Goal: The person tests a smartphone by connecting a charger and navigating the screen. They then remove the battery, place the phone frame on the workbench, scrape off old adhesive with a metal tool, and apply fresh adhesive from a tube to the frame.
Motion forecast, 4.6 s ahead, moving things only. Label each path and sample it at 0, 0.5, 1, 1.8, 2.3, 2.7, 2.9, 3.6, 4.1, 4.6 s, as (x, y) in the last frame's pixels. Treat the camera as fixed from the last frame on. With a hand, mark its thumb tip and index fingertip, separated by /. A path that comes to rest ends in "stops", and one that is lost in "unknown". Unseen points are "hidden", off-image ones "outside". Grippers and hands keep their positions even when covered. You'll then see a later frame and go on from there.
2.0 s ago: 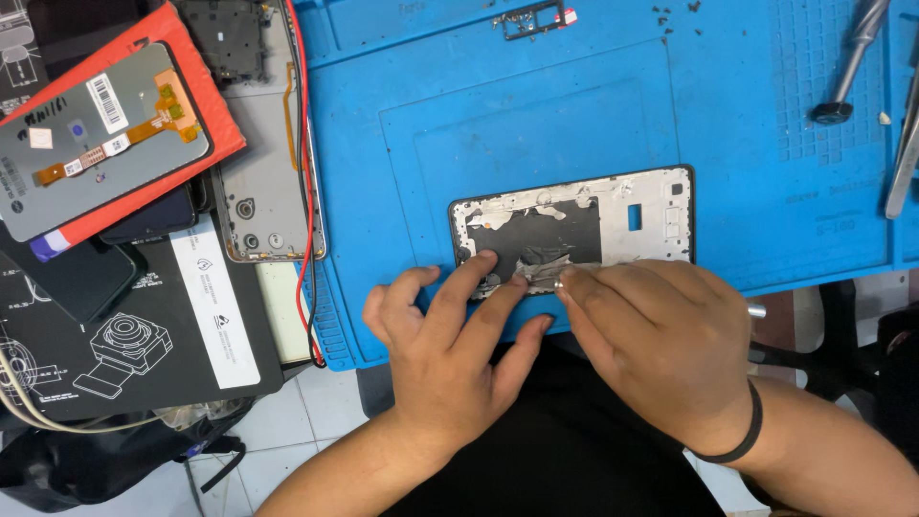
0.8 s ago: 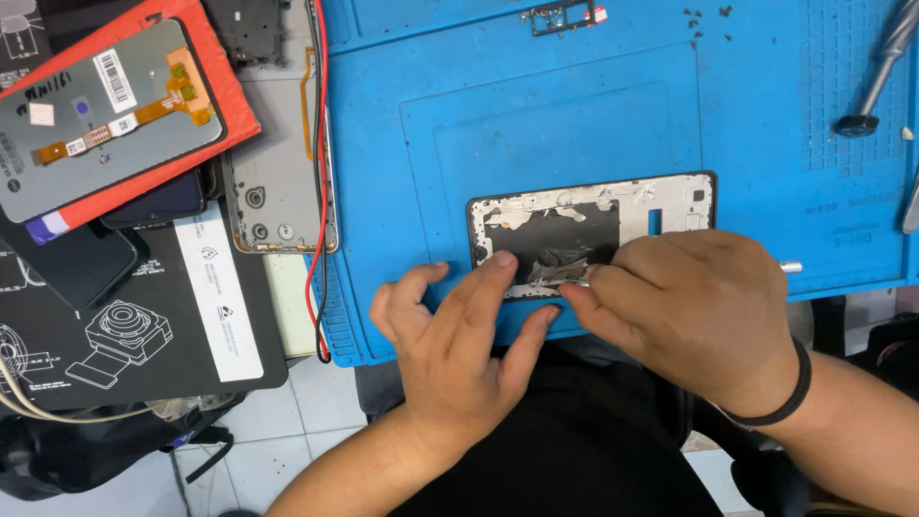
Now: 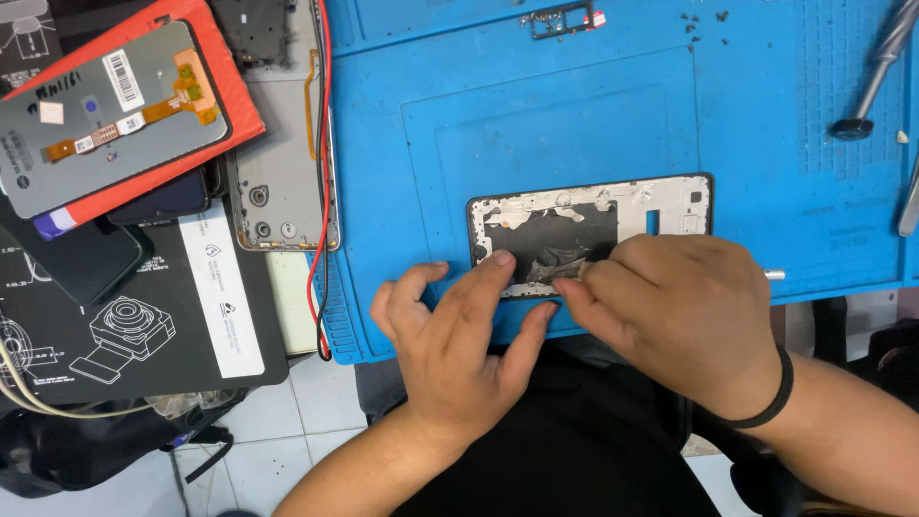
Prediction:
silver metal craft knife: (663, 279) (654, 280) (662, 282) (654, 275) (651, 277) (649, 270) (660, 291) (689, 298) (658, 265) (648, 265)
left hand: (544, 304)/(505, 259) (544, 304)/(505, 259) (542, 301)/(503, 258) (542, 302)/(506, 256) (542, 303)/(506, 256) (547, 308)/(506, 257) (547, 326)/(516, 280) (555, 400)/(518, 384) (551, 392)/(550, 382) (572, 481)/(531, 459)
right hand: (562, 292)/(600, 294) (556, 296)/(597, 301) (562, 286)/(605, 298) (559, 292)/(603, 298) (560, 290)/(602, 297) (558, 291)/(607, 295) (574, 303)/(610, 293) (614, 310)/(641, 292) (592, 286)/(610, 250) (594, 285)/(605, 251)

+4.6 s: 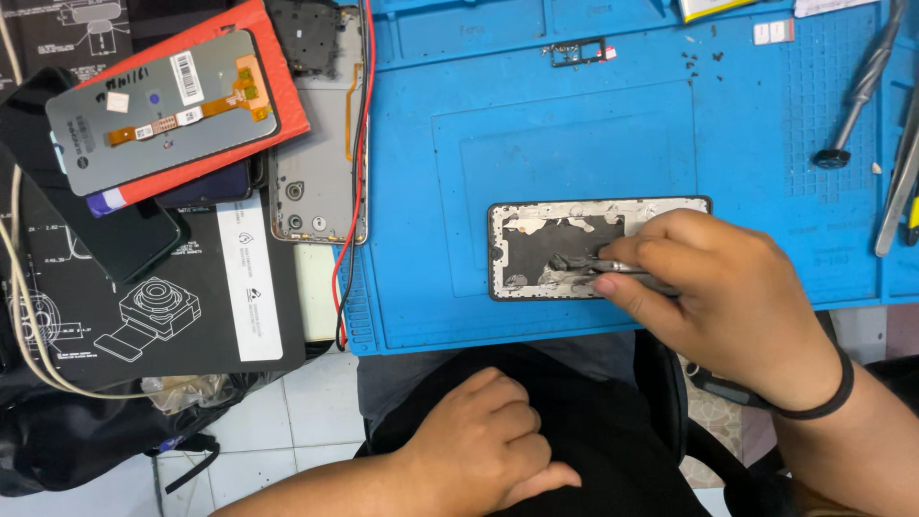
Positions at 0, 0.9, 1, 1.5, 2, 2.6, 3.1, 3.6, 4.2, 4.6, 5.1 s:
silver metal craft knife: (649, 273) (633, 269) (634, 270) (639, 248) (722, 217) (729, 234) (723, 238) (724, 240) (731, 237) (727, 236) (734, 269)
left hand: (571, 482)/(531, 459) (552, 370)/(538, 329) (552, 373)/(540, 331) (510, 308)/(460, 235) (550, 301)/(511, 215) (590, 308)/(568, 218) (622, 323)/(610, 217) (621, 308)/(599, 213) (621, 311)/(630, 238) (623, 308)/(622, 239) (620, 312)/(603, 234)
right hand: (599, 290)/(609, 259) (582, 275)/(578, 242) (584, 276)/(577, 243) (608, 250)/(594, 220) (689, 219)/(689, 186) (686, 239)/(694, 192) (686, 235)/(691, 191) (684, 234)/(687, 191) (687, 236)/(699, 190) (686, 234)/(693, 196) (662, 247)/(673, 258)

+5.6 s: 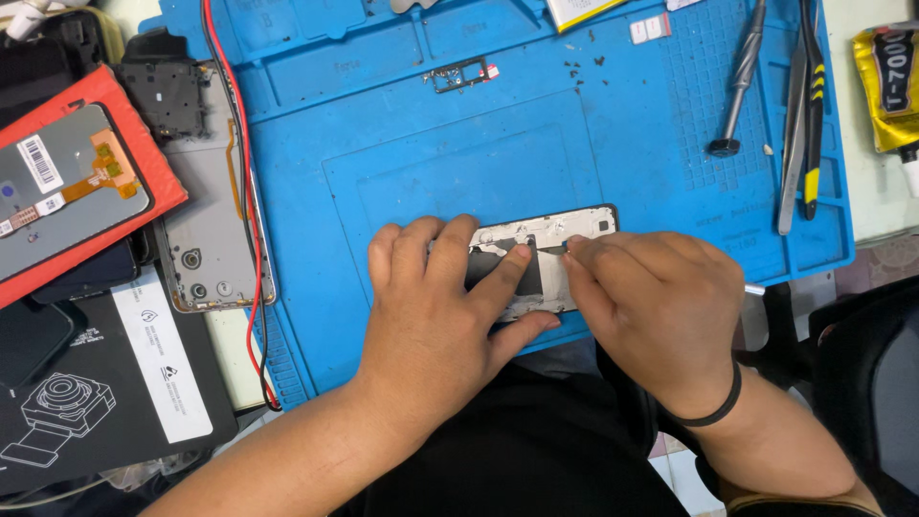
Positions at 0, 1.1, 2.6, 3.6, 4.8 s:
silver metal craft knife: (649, 269) (651, 269) (712, 164) hidden (863, 66)
left hand: (550, 329)/(522, 253) (549, 321)/(515, 239) (401, 373)/(377, 367) (394, 388)/(354, 361) (454, 347)/(356, 214)
right hand: (569, 253)/(587, 263) (580, 250)/(592, 245) (702, 172)/(685, 128) unknown

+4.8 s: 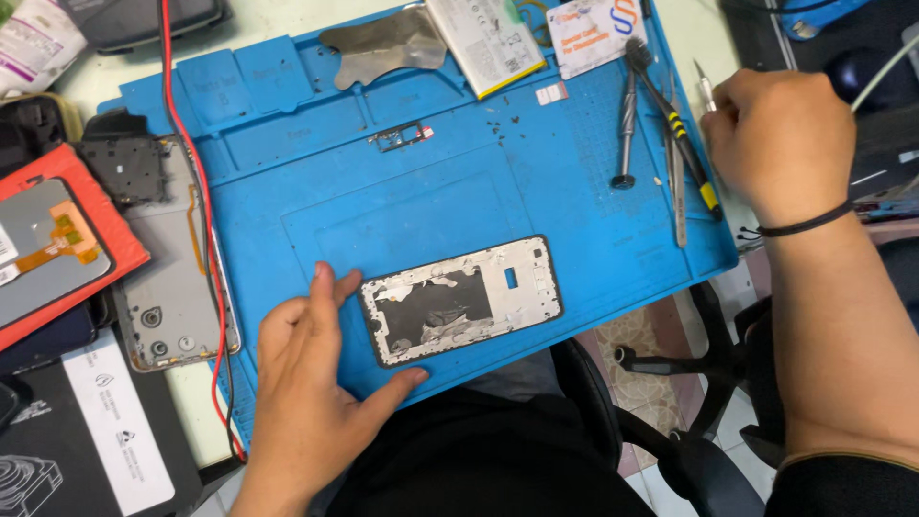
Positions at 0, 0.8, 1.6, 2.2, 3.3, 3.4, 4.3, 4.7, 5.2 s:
silver metal craft knife: (714, 115) (575, 221) (451, 267) (454, 267) (449, 268) (447, 270) (451, 268) (468, 327) hidden
left hand: (416, 377)/(315, 261) (424, 376)/(312, 267) (430, 378)/(304, 263) (430, 379)/(303, 263) (426, 376)/(305, 259) (426, 376)/(305, 259) (426, 376)/(277, 261) (395, 378)/(273, 305) (365, 498)/(362, 502)
right hand: (715, 115)/(724, 101) (566, 250)/(560, 225) (422, 280)/(437, 277) (418, 277)/(438, 273) (412, 274)/(430, 271) (410, 276)/(425, 272) (415, 276)/(428, 268) (433, 336)/(439, 318) (623, 199)/(645, 170)

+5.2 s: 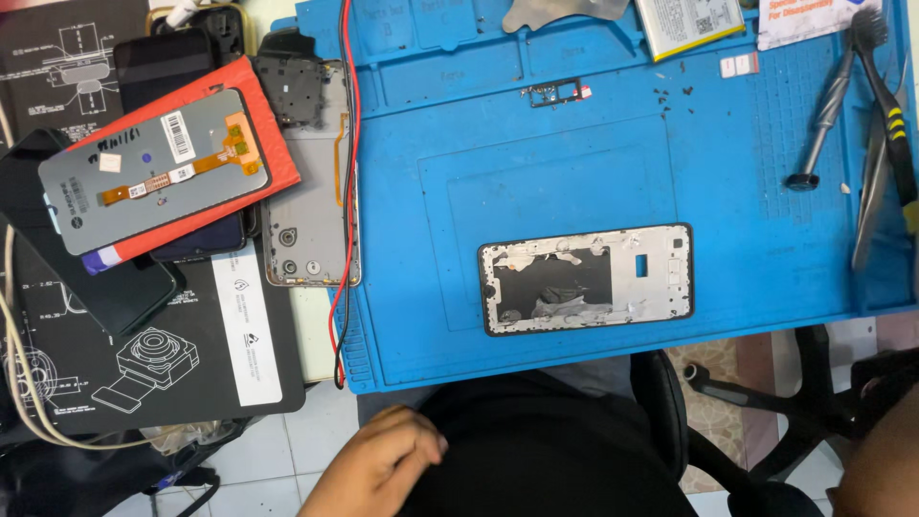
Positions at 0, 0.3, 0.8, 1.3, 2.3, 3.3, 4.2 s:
yellow T-7000 glue tube: hidden hidden hidden outside (538, 433) (565, 469) (578, 451)
white glue tube cap: hidden hidden hidden outside (537, 505) hidden (512, 478)
left hand: (432, 446)/(429, 449) (374, 372)/(376, 374) (390, 346)/(361, 344) (348, 337)/(343, 330) (499, 392)/(525, 352) (527, 457)/(549, 398) (547, 470)/(544, 412)
right hand: (800, 204)/(842, 174) (782, 180)/(838, 125) (515, 335)/(483, 253) (651, 212)/(673, 210) (541, 436)/(548, 387) (557, 413)/(570, 416) (599, 400)/(594, 362)

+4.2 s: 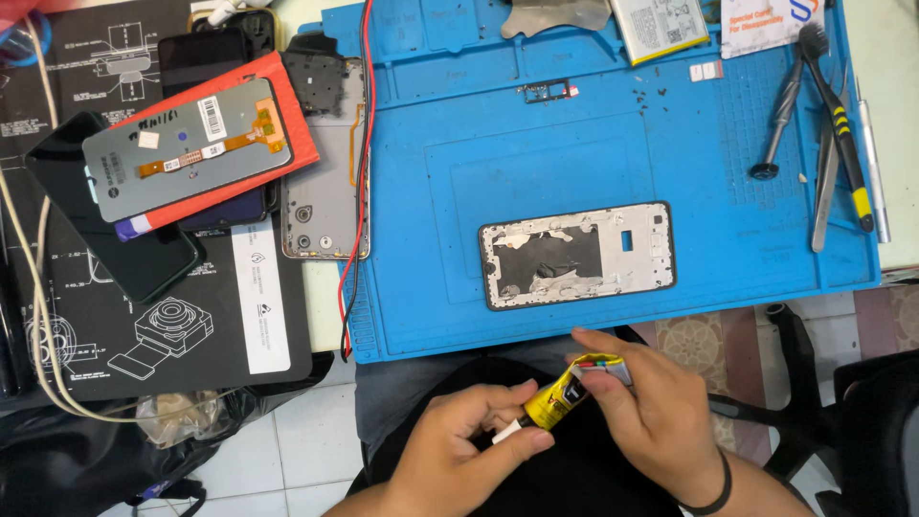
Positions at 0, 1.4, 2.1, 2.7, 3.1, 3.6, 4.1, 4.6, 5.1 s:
yellow T-7000 glue tube: (567, 391) (597, 363) (579, 383) (602, 465) (779, 318) (659, 222) (544, 257) (537, 269) (541, 266)
white glue tube cap: (507, 432) (538, 390) (535, 401) (460, 366) (416, 346) (514, 64) stops
left hand: (540, 443)/(537, 390) (551, 400)/(542, 392) (548, 420)/(536, 396) (545, 485)/(514, 490) (433, 352)/(409, 318) (515, 316)/(452, 205) (519, 327)/(451, 203) stops
right hand: (589, 372)/(584, 339) (578, 401)/(565, 352) (571, 417)/(560, 363) (579, 498)/(571, 467) (762, 344)/(763, 290) (645, 235)/(637, 192) (539, 285)/(544, 233) (534, 297)/(536, 246) (535, 294)/(539, 247)

